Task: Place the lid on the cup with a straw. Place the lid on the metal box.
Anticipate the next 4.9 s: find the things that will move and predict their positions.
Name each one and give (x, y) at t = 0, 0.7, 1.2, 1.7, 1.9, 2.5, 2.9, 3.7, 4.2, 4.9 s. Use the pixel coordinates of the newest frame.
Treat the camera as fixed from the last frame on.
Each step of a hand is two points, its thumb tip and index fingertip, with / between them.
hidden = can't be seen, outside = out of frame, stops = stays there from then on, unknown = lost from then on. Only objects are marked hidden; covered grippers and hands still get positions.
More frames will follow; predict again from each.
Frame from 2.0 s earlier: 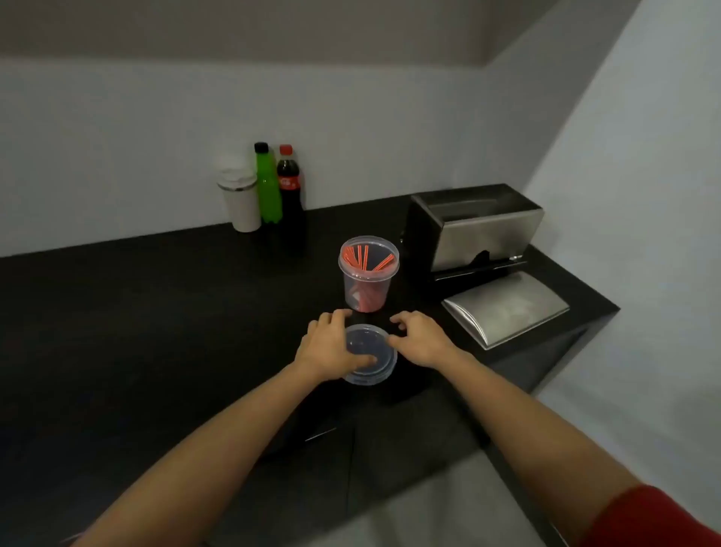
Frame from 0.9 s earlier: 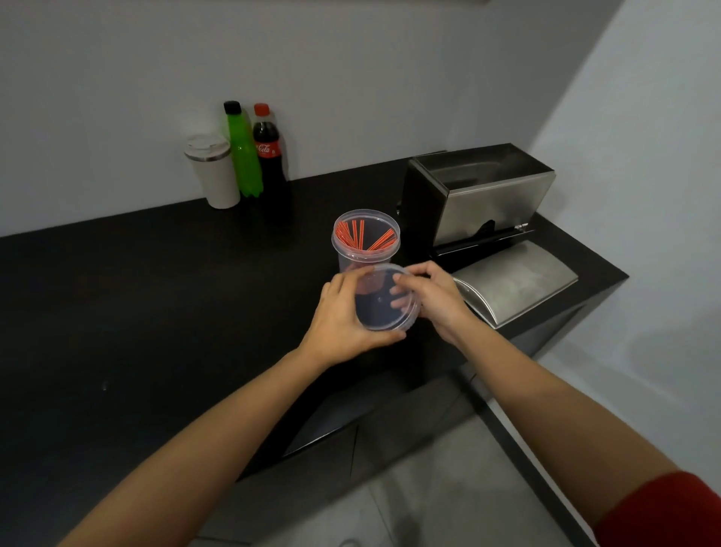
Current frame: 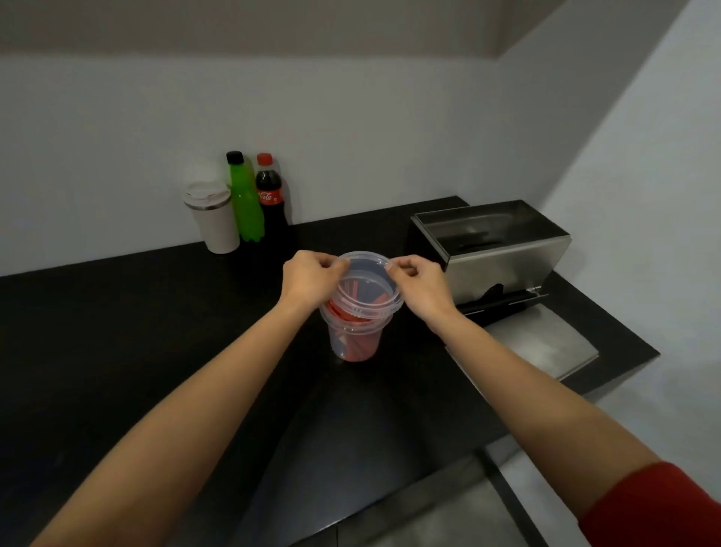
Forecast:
clear round plastic lid: (365, 283) (358, 294) (360, 299) (360, 300) (360, 300) (357, 300) (357, 300) (359, 298) (378, 302) (378, 302)
left hand: (345, 257)/(337, 255) (334, 273)/(330, 273) (340, 274)/(337, 275) (340, 272)/(339, 272) (341, 271)/(338, 272) (346, 286)/(346, 293) (342, 283)/(347, 294) (336, 277)/(327, 264) (399, 277)/(391, 248) (537, 354)/(516, 318)
right hand: (389, 263)/(388, 259) (378, 277)/(377, 272) (378, 264)/(373, 289) (375, 265)/(378, 290) (375, 266)/(379, 288) (374, 267)/(378, 287) (374, 267)/(378, 287) (380, 268)/(381, 272) (427, 276)/(427, 274) (555, 328)/(556, 319)

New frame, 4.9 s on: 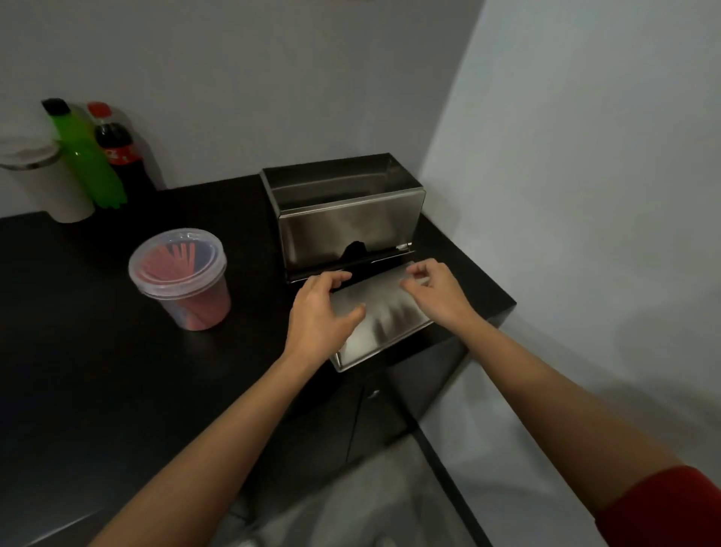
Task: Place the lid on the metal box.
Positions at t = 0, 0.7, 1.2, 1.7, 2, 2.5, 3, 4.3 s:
curved steel lid: (381, 314) (379, 311) (385, 311) (387, 314) (388, 316) (396, 322) (385, 291) (341, 179)
left hand: (364, 305)/(349, 270) (359, 329)/(315, 289) (352, 340)/(314, 297) (349, 342)/(317, 298) (352, 340)/(318, 298) (331, 313)/(301, 300) (321, 283)/(290, 266) (276, 165)/(254, 156)
right hand: (398, 279)/(405, 271) (415, 292)/(436, 273) (428, 277)/(439, 278) (422, 288)/(433, 289) (424, 297)/(429, 299) (437, 298)/(437, 290) (437, 264)/(436, 264) (385, 152)/(394, 152)

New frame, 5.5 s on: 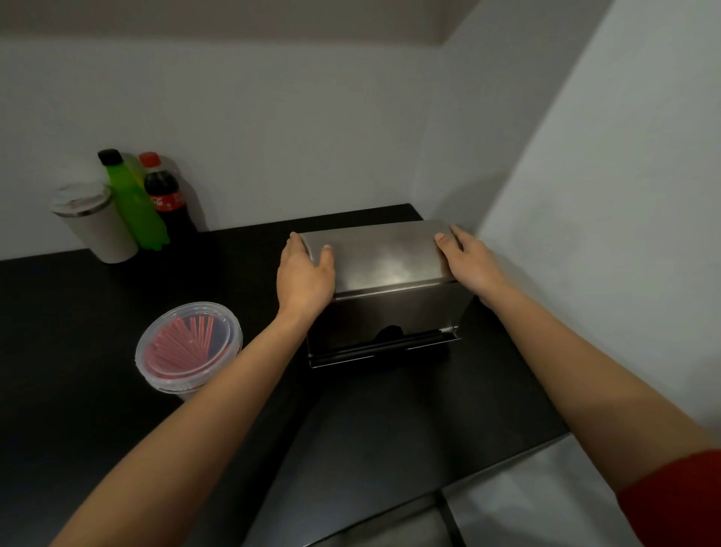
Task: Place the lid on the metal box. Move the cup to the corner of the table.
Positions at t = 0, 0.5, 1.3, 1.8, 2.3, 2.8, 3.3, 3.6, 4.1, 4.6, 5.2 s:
clear round plastic lid: (188, 344) (188, 344) (188, 344) (188, 344) (178, 344) (186, 323) (203, 270) (211, 250) (217, 220) (224, 204) (228, 197)
clear plastic cup with red straws: (191, 360) (191, 360) (191, 360) (191, 360) (199, 368) (205, 349) (219, 296) (224, 276) (228, 245) (233, 228) (236, 221)
left hand: (326, 246)/(289, 228) (332, 247)/(294, 228) (295, 294)/(266, 265) (214, 307)/(190, 268) (185, 387)/(156, 303) (198, 374)/(171, 293) (218, 309)/(172, 263) (225, 287)/(196, 259) (228, 252)/(205, 231) (231, 238)/(208, 219) (234, 232)/(213, 212)
right hand: (437, 233)/(449, 225) (439, 236)/(452, 235) (375, 284)/(388, 248) (249, 300)/(254, 259) (211, 336)/(236, 301) (214, 316)/(224, 298) (220, 276)/(240, 267) (215, 263)/(241, 256) (226, 223)/(239, 225) (234, 206)/(245, 212) (235, 200)/(248, 207)

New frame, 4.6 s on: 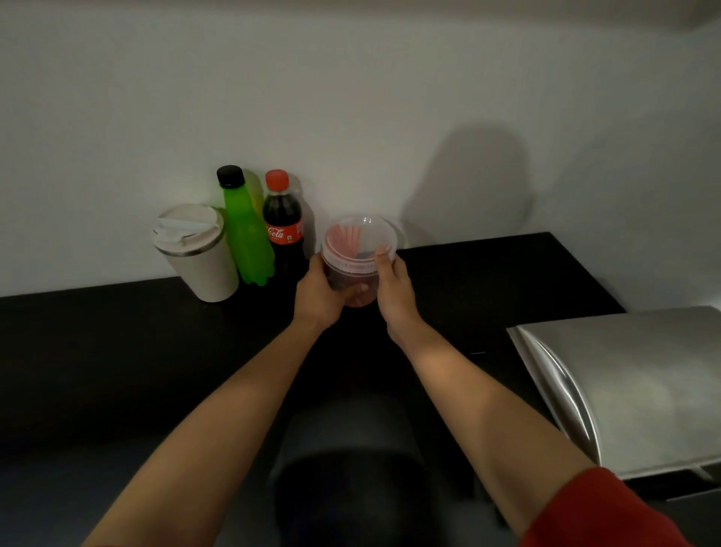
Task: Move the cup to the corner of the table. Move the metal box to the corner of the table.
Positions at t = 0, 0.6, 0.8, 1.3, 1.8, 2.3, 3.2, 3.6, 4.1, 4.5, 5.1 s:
curved steel lid: (639, 389) (639, 389) (639, 389) (639, 389) (639, 389) (639, 389) (639, 389) (639, 389) (639, 389) (624, 355) (605, 339)
steel dispenser box: (642, 478) (642, 478) (642, 478) (642, 478) (642, 478) (642, 478) (642, 478) (642, 478) (642, 478) (669, 464) (643, 437)
left hand: (366, 287)/(331, 255) (364, 275)/(333, 243) (364, 274)/(333, 243) (366, 275)/(334, 242) (367, 274)/(336, 243) (372, 285)/(326, 245) (593, 432)/(516, 324) outside/(591, 398) outside/(554, 439) (604, 527)/(519, 424) (588, 504)/(510, 400)
right hand: (378, 248)/(378, 248) (375, 237)/(378, 240) (376, 236)/(380, 239) (378, 237)/(383, 238) (378, 238)/(385, 240) (399, 237)/(406, 248) (638, 326)/(635, 277) outside outside (699, 508)/(717, 426) (669, 479)/(687, 417)

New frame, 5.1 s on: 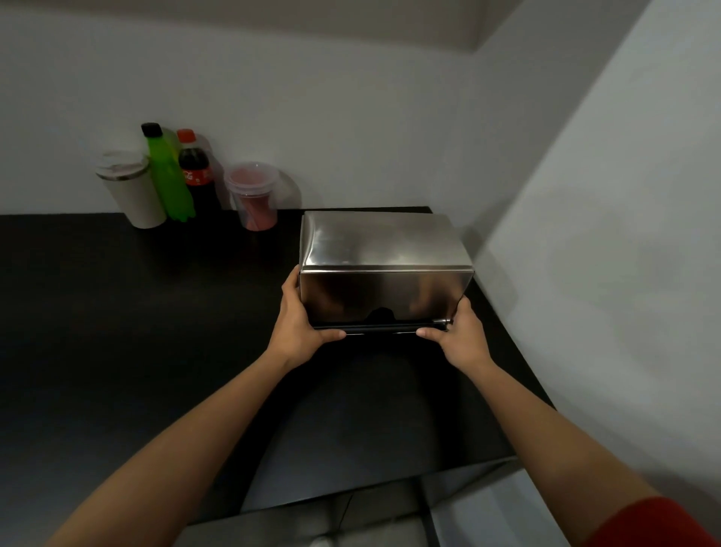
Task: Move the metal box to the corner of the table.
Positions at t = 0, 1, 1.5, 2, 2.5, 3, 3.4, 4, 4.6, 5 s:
curved steel lid: (383, 240) (361, 200) (357, 192) (352, 182) (347, 172) (345, 168) stops
steel dispenser box: (383, 291) (359, 242) (355, 233) (352, 222) (348, 210) stops
left hand: (346, 333)/(300, 264) (327, 277)/(287, 223) (323, 265)/(287, 215) (321, 252)/(289, 220) (319, 239)/(288, 210) (318, 236)/(288, 209) (317, 235)/(288, 207) (312, 236)/(288, 208) stops
right hand: (416, 332)/(440, 298) (389, 277)/(411, 255) (385, 265)/(408, 241) (381, 252)/(403, 233) (375, 239)/(396, 221) (373, 235)/(393, 219) stops

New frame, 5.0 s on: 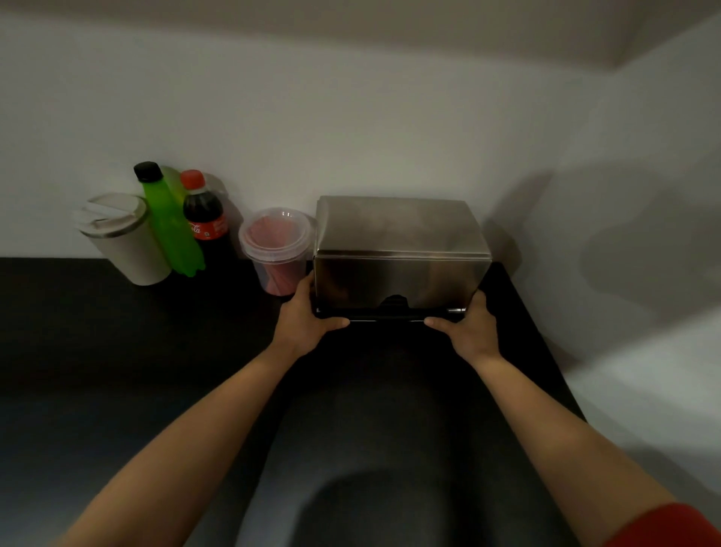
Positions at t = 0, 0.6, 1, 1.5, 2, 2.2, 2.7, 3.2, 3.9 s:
left hand: (346, 322)/(317, 275) (349, 322)/(320, 274) (347, 321)/(318, 273) (334, 321)/(306, 290) (266, 296)/(244, 278) (248, 285)/(230, 267) (249, 246)/(235, 243) (249, 240)/(249, 237) (252, 240)/(248, 234)
right hand: (425, 319)/(461, 290) (428, 318)/(463, 283) (429, 319)/(463, 289) (415, 325)/(464, 299) (309, 330)/(334, 302) (274, 316)/(303, 289) (246, 281)/(302, 250) (249, 268)/(296, 234) (244, 269)/(292, 235)

